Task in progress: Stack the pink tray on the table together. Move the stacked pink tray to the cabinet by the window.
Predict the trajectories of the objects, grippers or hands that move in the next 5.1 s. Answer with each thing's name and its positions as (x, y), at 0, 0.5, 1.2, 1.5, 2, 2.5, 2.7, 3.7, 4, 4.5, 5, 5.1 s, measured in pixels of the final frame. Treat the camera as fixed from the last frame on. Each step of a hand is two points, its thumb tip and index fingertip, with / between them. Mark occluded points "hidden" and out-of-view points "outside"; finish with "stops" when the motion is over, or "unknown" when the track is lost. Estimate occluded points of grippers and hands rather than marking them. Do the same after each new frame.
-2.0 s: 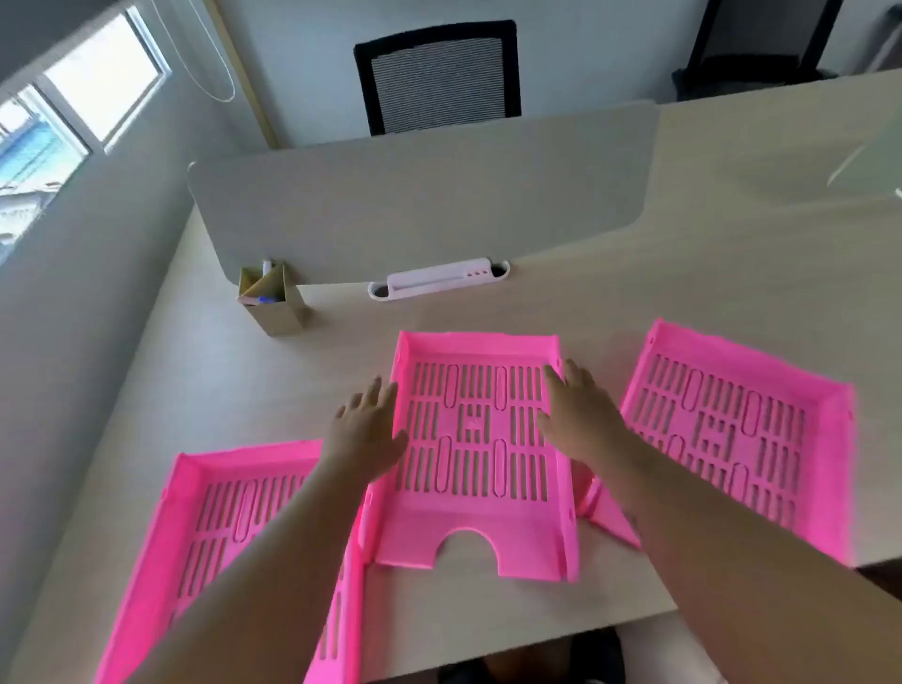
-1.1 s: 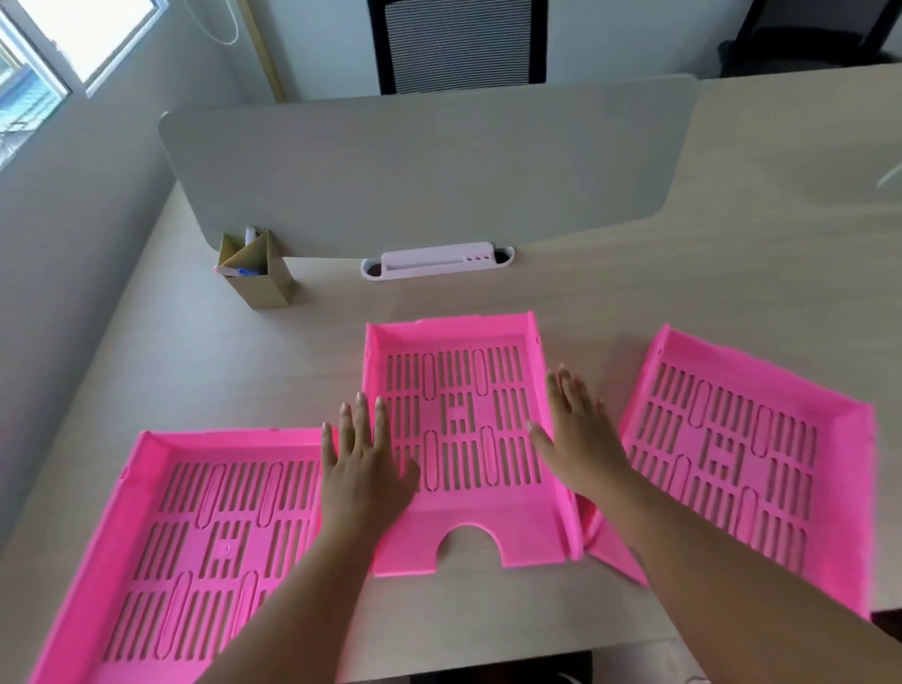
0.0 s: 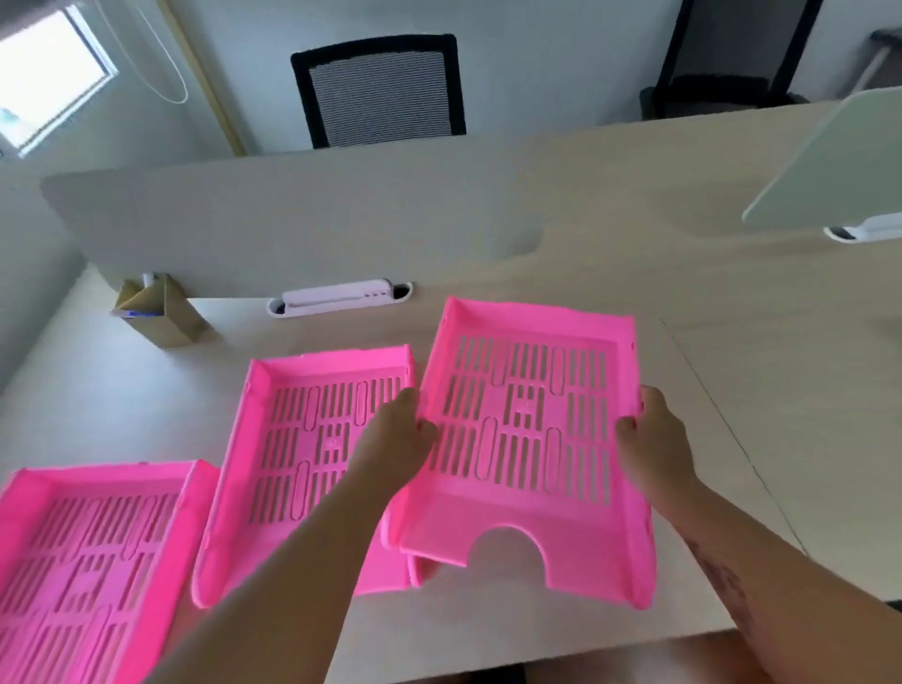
pink slotted letter tray: (521, 427) (311, 445) (318, 444) (321, 445) (340, 431) (340, 431) (340, 431) (340, 431) (340, 431) (340, 431) (330, 524) (335, 524)
pink slotted letter tray: (77, 585) (77, 585) (77, 585) (77, 585) (77, 585) (78, 606) (80, 604) (293, 427) (303, 428) (301, 420) stops
left hand: (421, 421)/(424, 417) (181, 465)/(193, 458) (193, 470)/(203, 488) (191, 463)/(202, 480) outside outside outside (112, 471)/(125, 486) (137, 472)/(145, 486) (148, 509)/(169, 498) (159, 547)/(172, 516) (165, 540)/(183, 516)
right hand: (633, 421)/(634, 401) (401, 409)/(410, 382) (388, 420)/(401, 386) (384, 427)/(404, 394) (146, 479)/(158, 436) (97, 636)/(146, 550) (118, 637)/(151, 590) (366, 426)/(365, 396) (377, 433)/(385, 393) (373, 461)/(385, 420) (363, 510)/(361, 479) (370, 518)/(367, 486)

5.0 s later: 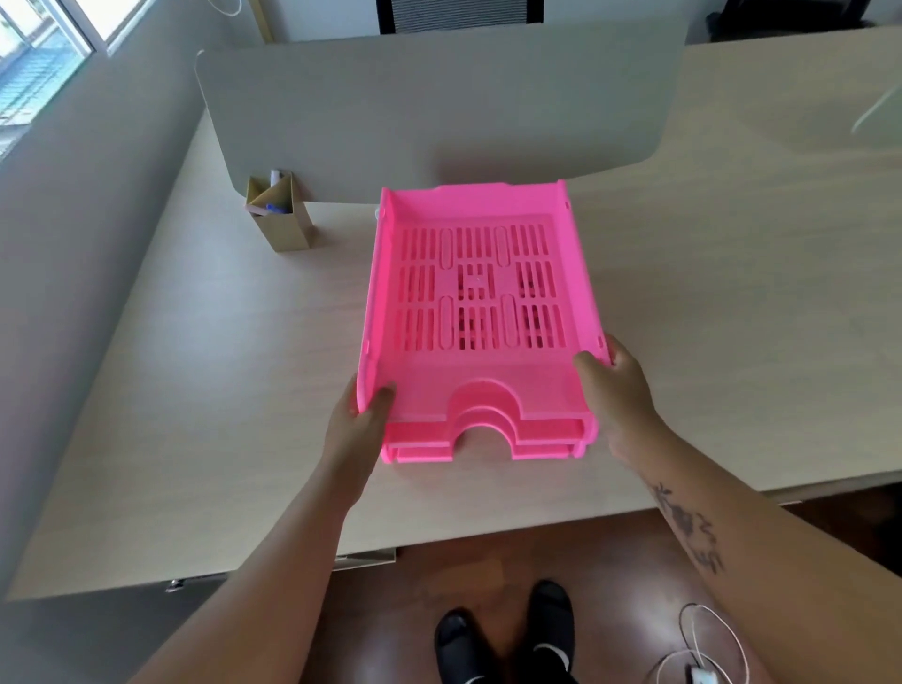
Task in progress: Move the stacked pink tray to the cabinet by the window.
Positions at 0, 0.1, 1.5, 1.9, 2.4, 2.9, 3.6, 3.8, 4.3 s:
pink slotted letter tray: (483, 406) (485, 407) (347, 307) (109, 606) hidden hidden hidden hidden hidden
pink slotted letter tray: (475, 302) (475, 299) (268, 188) outside hidden hidden hidden hidden hidden
left hand: (392, 388)/(392, 367) (393, 385)/(395, 371) (212, 327)/(239, 334) outside unknown
right hand: (582, 359)/(569, 338) (582, 370)/(571, 345) (425, 194)/(404, 219) (121, 401)/(113, 433) unknown

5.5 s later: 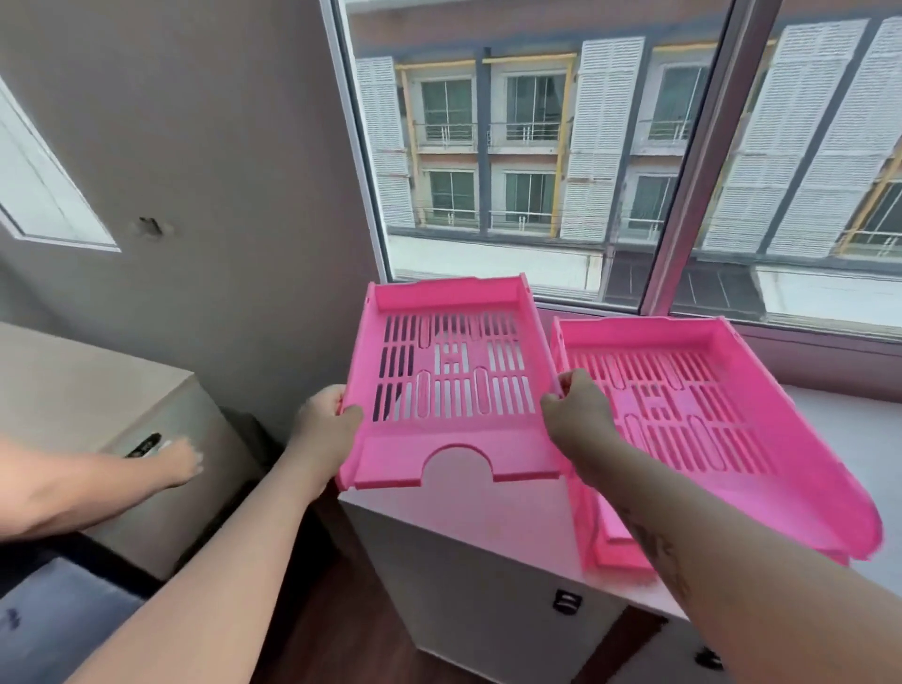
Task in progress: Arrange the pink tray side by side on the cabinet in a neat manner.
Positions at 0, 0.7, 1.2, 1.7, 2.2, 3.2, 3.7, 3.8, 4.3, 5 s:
pink slotted letter tray: (669, 420) (669, 420) (669, 420) (661, 421) (649, 408) outside (875, 491) (881, 489) (860, 474) (863, 475)
pink slotted letter tray: (451, 375) (443, 422) (429, 416) stops
left hand: (349, 410)/(368, 404) (360, 433)/(347, 413) (528, 376)/(508, 357) (564, 403)/(550, 390) (562, 383)/(568, 388) (829, 427)/(787, 398) (807, 453)/(752, 420) (817, 458)/(755, 420) (792, 482)/(744, 436) (697, 424)/(661, 396)
right hand: (553, 399)/(550, 390) (508, 419)/(521, 399) (697, 365)/(698, 353) (795, 458)/(782, 398) (780, 444)/(763, 436) outside outside outside (867, 533)/(861, 483) (820, 466)/(817, 437)

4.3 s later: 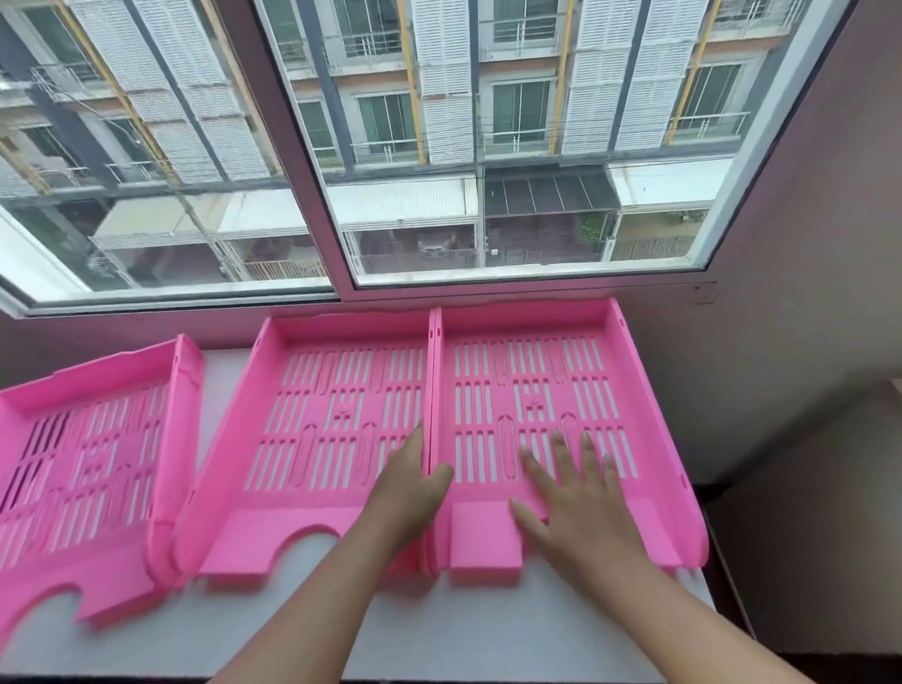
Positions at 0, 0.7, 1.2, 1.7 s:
pink slotted letter tray: (87, 472) (87, 472) (106, 482) (173, 431)
left hand: (450, 462)/(421, 414) (337, 431)/(319, 398) (162, 466)/(166, 440) (196, 440)/(225, 411)
right hand: (514, 497)/(524, 436) (470, 440)/(488, 396) (309, 468)/(332, 419) (291, 478)/(331, 425)

